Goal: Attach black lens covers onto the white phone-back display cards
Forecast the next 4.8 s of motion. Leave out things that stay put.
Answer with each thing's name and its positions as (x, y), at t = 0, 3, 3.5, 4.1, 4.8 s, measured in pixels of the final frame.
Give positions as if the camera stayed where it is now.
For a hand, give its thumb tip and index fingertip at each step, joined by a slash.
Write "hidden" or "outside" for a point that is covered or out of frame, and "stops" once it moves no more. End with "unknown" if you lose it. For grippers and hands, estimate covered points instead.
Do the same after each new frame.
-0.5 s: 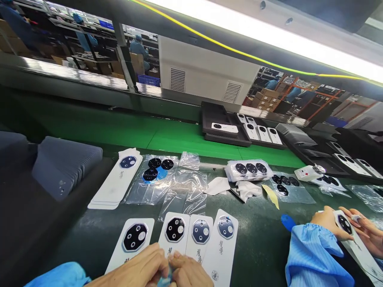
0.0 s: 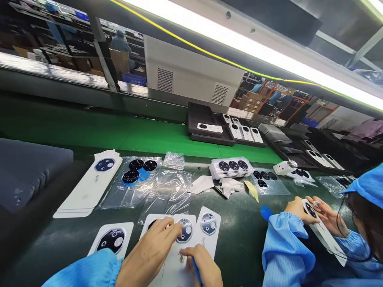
round blue protective film: (197, 271) (220, 262) hidden hidden hidden
left hand: (166, 235)/(183, 233) (200, 231)/(209, 238) (200, 225)/(210, 228) (206, 215)/(214, 221) (211, 211)/(215, 218)
right hand: (189, 260)/(176, 253) (217, 259)/(204, 256) (207, 258)/(195, 252) (209, 258)/(196, 253) (209, 261)/(196, 253)

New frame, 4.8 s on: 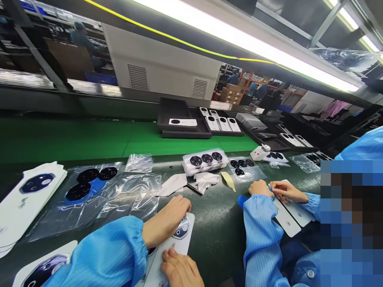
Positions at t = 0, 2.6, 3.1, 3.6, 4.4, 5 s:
round blue protective film: hidden (122, 162) (132, 157) (140, 153) (136, 164) (129, 167)
left hand: (181, 211)/(186, 218) outside unknown
right hand: (170, 272)/(160, 264) (125, 161)/(127, 162) unknown

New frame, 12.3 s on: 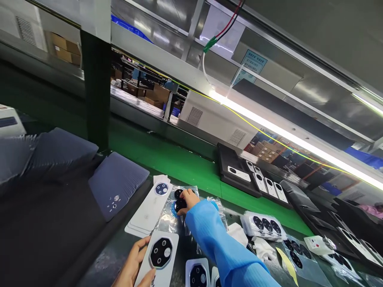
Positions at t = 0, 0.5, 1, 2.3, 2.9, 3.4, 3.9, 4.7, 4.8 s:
white phone-back display card: hidden (157, 268) (154, 269) outside outside stops
round black lens cover: (180, 205) (180, 207) (179, 213) (228, 286) (228, 284) (227, 280) (224, 279) stops
right hand: (179, 215)/(177, 198) (179, 216)/(175, 200) (177, 219)/(177, 203) outside/(232, 270) outside/(232, 273) outside/(233, 273) outside/(227, 264) outside/(222, 262) outside/(222, 262)

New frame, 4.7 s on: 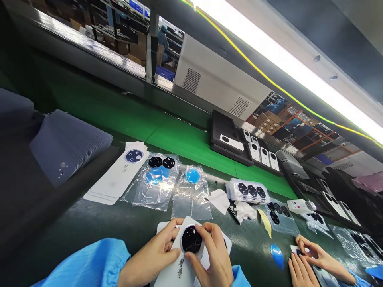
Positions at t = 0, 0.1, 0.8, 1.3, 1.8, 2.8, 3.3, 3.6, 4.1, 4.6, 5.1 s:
white phone-back display card: (180, 261) (180, 261) (180, 260) (176, 260) (172, 261) (171, 260) (170, 261) (170, 261) (169, 264) (168, 266) (173, 266)
round black lens cover: (192, 239) (192, 239) (191, 239) (188, 239) (185, 240) (184, 240) (183, 239) (183, 238) (182, 240) (181, 241) (186, 247)
left hand: (183, 254)/(193, 223) (183, 254)/(192, 224) (187, 251)/(192, 223) (184, 227)/(188, 223) (184, 231)/(188, 222) (183, 234)/(184, 220) (183, 231)/(184, 223) (184, 229)/(184, 225) (189, 250)/(187, 229) (189, 249)/(189, 231) (188, 245)/(191, 228)
right hand: (191, 249)/(195, 226) (191, 249)/(194, 226) (191, 248)/(192, 227) (188, 250)/(189, 230) (176, 256)/(186, 227) (186, 252)/(189, 229) (186, 249)/(189, 229) (206, 236)/(207, 216) (202, 245)/(198, 226) (200, 246)/(197, 227) (194, 243)/(194, 250)

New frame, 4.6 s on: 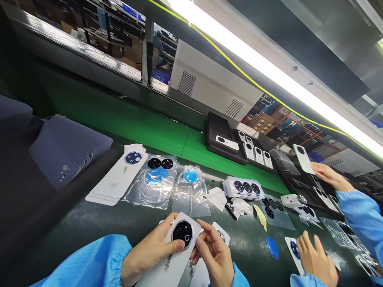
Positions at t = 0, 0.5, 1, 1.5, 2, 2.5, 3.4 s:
white phone-back display card: (171, 257) (176, 257) (171, 257) (170, 262) (169, 270) (173, 267) (174, 260)
round black lens cover: (182, 234) (187, 239) (177, 239) (175, 242) (172, 251) (179, 247) (180, 242)
left hand: (190, 240)/(189, 226) (189, 236)/(190, 223) (186, 219)/(178, 230) (185, 219)/(183, 230) (180, 231)/(175, 238) (182, 218)/(173, 233) (185, 220)/(173, 232)
right hand: (200, 236)/(196, 221) (194, 234)/(194, 243) (190, 237)/(182, 242) (178, 252)/(174, 253) (173, 259)/(172, 260) (190, 249)/(187, 257) (193, 225)/(187, 238)

